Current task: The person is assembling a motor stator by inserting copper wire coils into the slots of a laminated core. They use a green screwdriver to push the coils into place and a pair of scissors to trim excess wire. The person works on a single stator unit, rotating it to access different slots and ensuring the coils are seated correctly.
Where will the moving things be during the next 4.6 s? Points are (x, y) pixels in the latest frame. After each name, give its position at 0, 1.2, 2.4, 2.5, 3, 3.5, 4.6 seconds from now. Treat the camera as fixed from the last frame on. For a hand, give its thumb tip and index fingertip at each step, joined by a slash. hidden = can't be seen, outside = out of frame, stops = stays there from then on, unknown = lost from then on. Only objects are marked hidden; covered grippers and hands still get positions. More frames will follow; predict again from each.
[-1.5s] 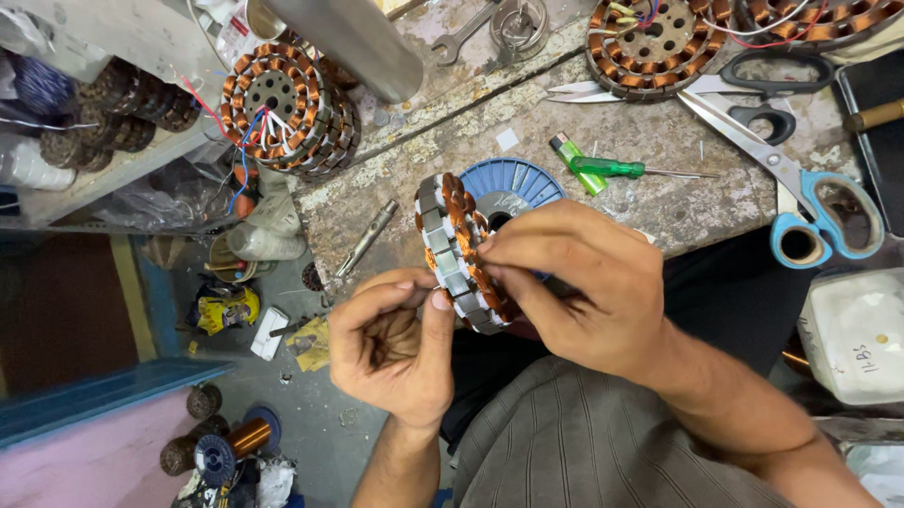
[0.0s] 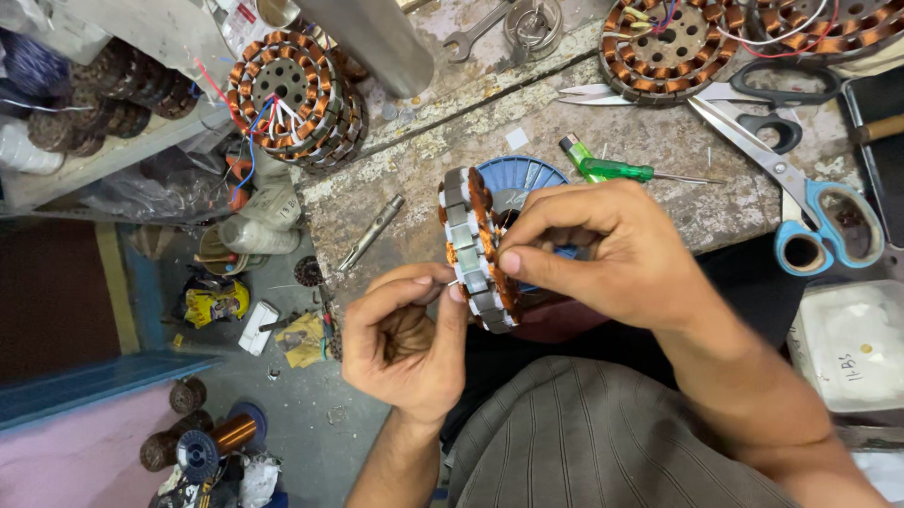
copper-wound stator core: (477, 250) (485, 250) (474, 245) (473, 246) (430, 265) (415, 264) (390, 282)
small white insulating sleeve: (452, 284) hidden (452, 274) (455, 275) (432, 284) hidden hidden
left hand: (452, 286)/(413, 279) (447, 288)/(405, 276) (440, 283)/(390, 267) (443, 281)/(386, 261) (434, 280)/(353, 262) (424, 292)/(334, 301) (416, 306)/(305, 323)
right hand: (508, 263)/(505, 262) (523, 275)/(519, 262) (486, 294)/(507, 224) (450, 351)/(441, 272) (452, 322)/(393, 281) (449, 287)/(412, 281) (435, 287)/(402, 286)

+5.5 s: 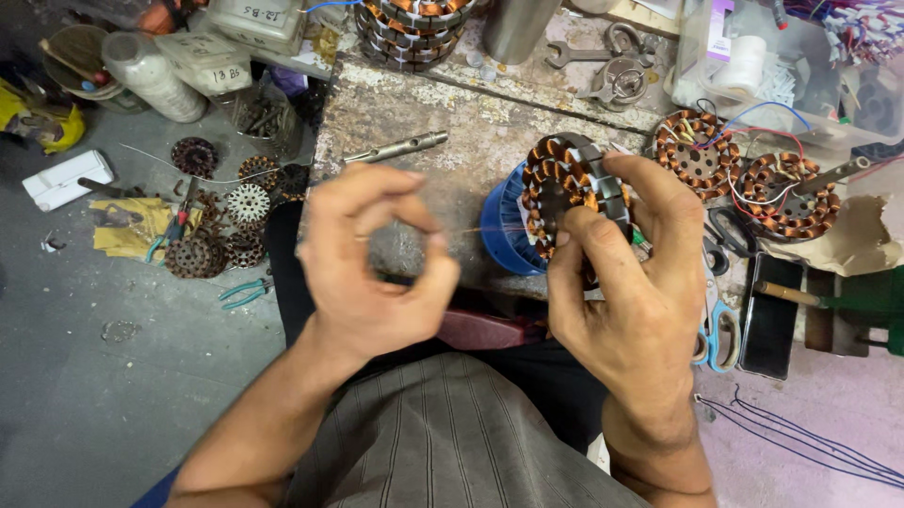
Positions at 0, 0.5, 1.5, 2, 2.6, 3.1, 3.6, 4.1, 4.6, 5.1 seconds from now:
copper-wound stator core: (575, 202) (572, 210) (595, 229) (591, 232) (649, 244) (658, 231) (649, 249) (639, 237) (635, 241) (636, 252)
left hand: (438, 228)/(401, 167) (537, 242)/(545, 198) (539, 257)/(563, 240) (533, 265)/(556, 242) (627, 343)/(648, 205) (641, 320)/(658, 148) (620, 345)/(692, 214) (614, 339)/(667, 196) (609, 343)/(669, 202) (605, 350)/(669, 212)
right hand: (571, 235)/(567, 213) (568, 269)/(681, 198) (582, 318)/(625, 258) (583, 325)/(621, 260) (628, 326)/(666, 280) (681, 286)/(686, 277) (700, 271)/(715, 265) (653, 282)/(661, 270) (644, 285)/(658, 277) (654, 303)/(683, 291)

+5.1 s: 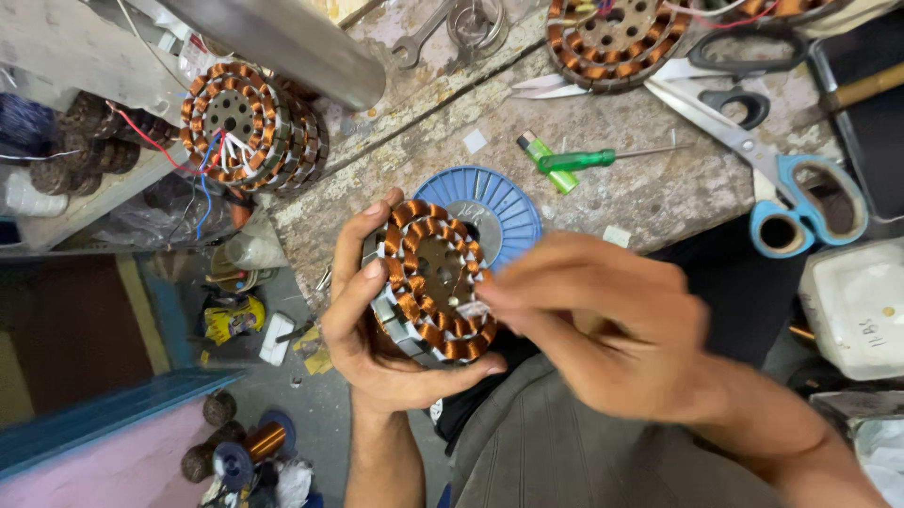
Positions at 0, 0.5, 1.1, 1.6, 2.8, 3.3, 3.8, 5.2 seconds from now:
copper-wound stator core: (434, 282) (408, 294) (423, 282) (422, 287) (430, 290) (421, 293) (427, 284) (432, 287)
green screwdriver: (603, 157) (603, 157) (601, 270) (573, 274) (584, 253) (620, 110) stops
left hand: (504, 368)/(380, 266) (491, 370)/(352, 274) (508, 369)/(375, 264) (505, 371)/(377, 271) (503, 366)/(382, 278) (501, 371)/(373, 283) (503, 366)/(375, 274) (509, 365)/(391, 278)
right hand: (506, 304)/(507, 288) (589, 180)/(585, 136) (583, 278)/(678, 212) (545, 281)/(640, 215) (583, 255)/(671, 198) (588, 195)/(604, 186) (608, 431)/(607, 413) (478, 323)/(483, 297)

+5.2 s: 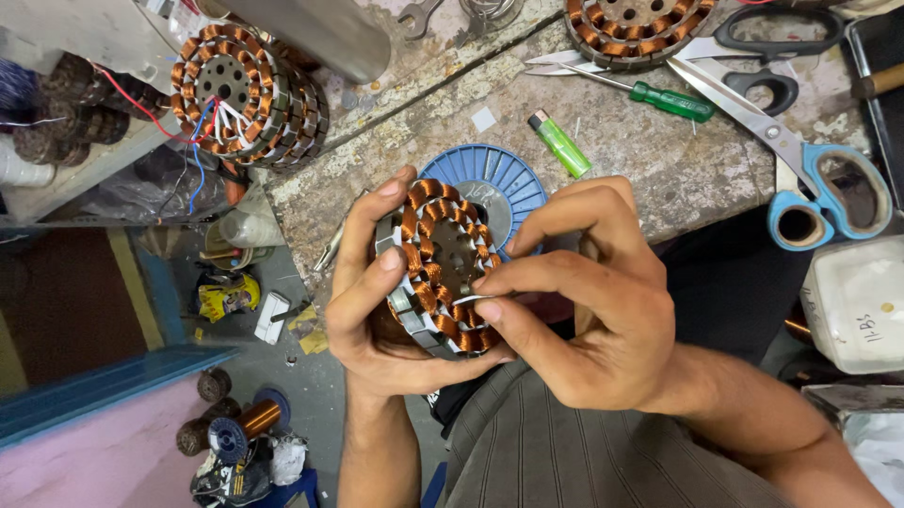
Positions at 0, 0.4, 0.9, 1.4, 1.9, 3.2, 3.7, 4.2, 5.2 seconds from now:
copper-wound stator core: (441, 268) (440, 266) (445, 266) (453, 255) (454, 257) (445, 273) (441, 272) (436, 264) (428, 253)
left hand: (516, 351)/(400, 256) (515, 341)/(401, 251) (520, 351)/(397, 247) (478, 316)/(408, 206) (469, 302)/(457, 265) (470, 306)/(448, 270) (473, 302)/(448, 272) unknown
right hand: (487, 308)/(494, 280) (479, 302)/(477, 282) (500, 276)/(479, 238) (624, 226)/(636, 219) (557, 315)/(564, 278) (510, 267)/(515, 251) (514, 272)/(511, 254) (510, 274)/(510, 258) (506, 285)/(509, 259)

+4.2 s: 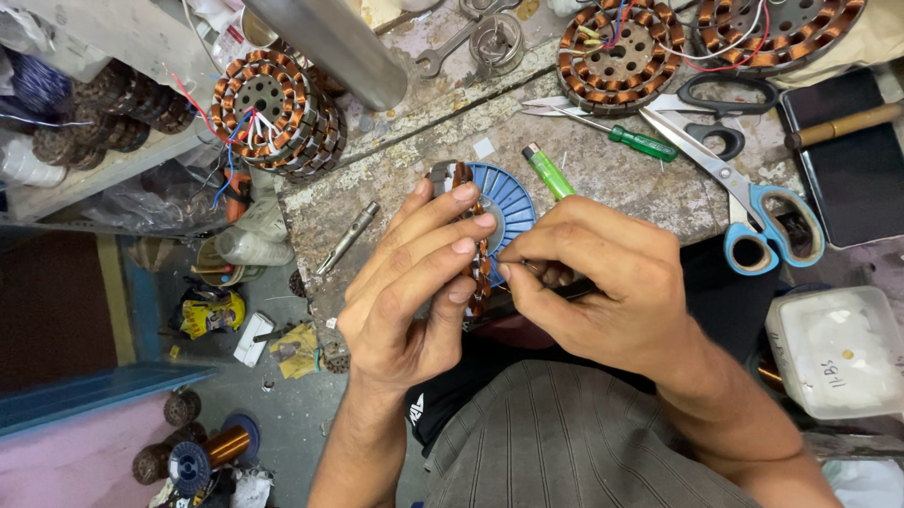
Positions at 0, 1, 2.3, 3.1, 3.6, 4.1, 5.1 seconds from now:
right hand: (509, 262)/(511, 244) (503, 277)/(508, 253) (497, 261)/(503, 247) (485, 265)/(488, 232) (455, 324)/(497, 243) (451, 330)/(486, 254) (457, 336)/(490, 254)

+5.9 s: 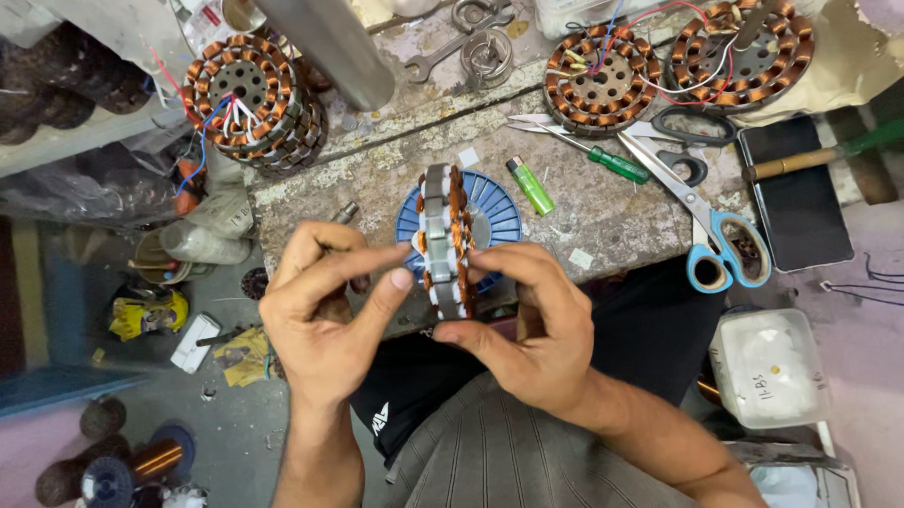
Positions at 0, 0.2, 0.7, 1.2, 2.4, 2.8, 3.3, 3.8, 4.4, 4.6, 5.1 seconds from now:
copper-wound stator core: (445, 244) (439, 229) (405, 241) (406, 230) (394, 242) (403, 240) (345, 264) (294, 282) (409, 239) (393, 251) (325, 274)
small white insulating sleeve: hidden hidden (393, 248) (392, 237) (385, 247) (399, 242) hidden hidden (395, 246) (377, 258) hidden
left hand: (409, 272)/(395, 244) (351, 249)/(339, 236) (387, 286)/(366, 269) (393, 283)/(371, 255) (396, 304)/(368, 288) (360, 327)/(334, 322) (317, 346)/(291, 347) (360, 314)/(295, 259) (365, 270)/(341, 269) (360, 268)/(323, 273) (352, 284)/(163, 304)
right hand: (442, 334)/(480, 257) (448, 318)/(485, 240) (443, 291)/(476, 218) (439, 284)/(479, 210) (427, 290)/(450, 225) (429, 288)/(452, 222) (384, 308)/(335, 294) (304, 329)/(252, 322) (480, 252)/(475, 210) (450, 265)/(445, 223) (360, 318)/(313, 305)

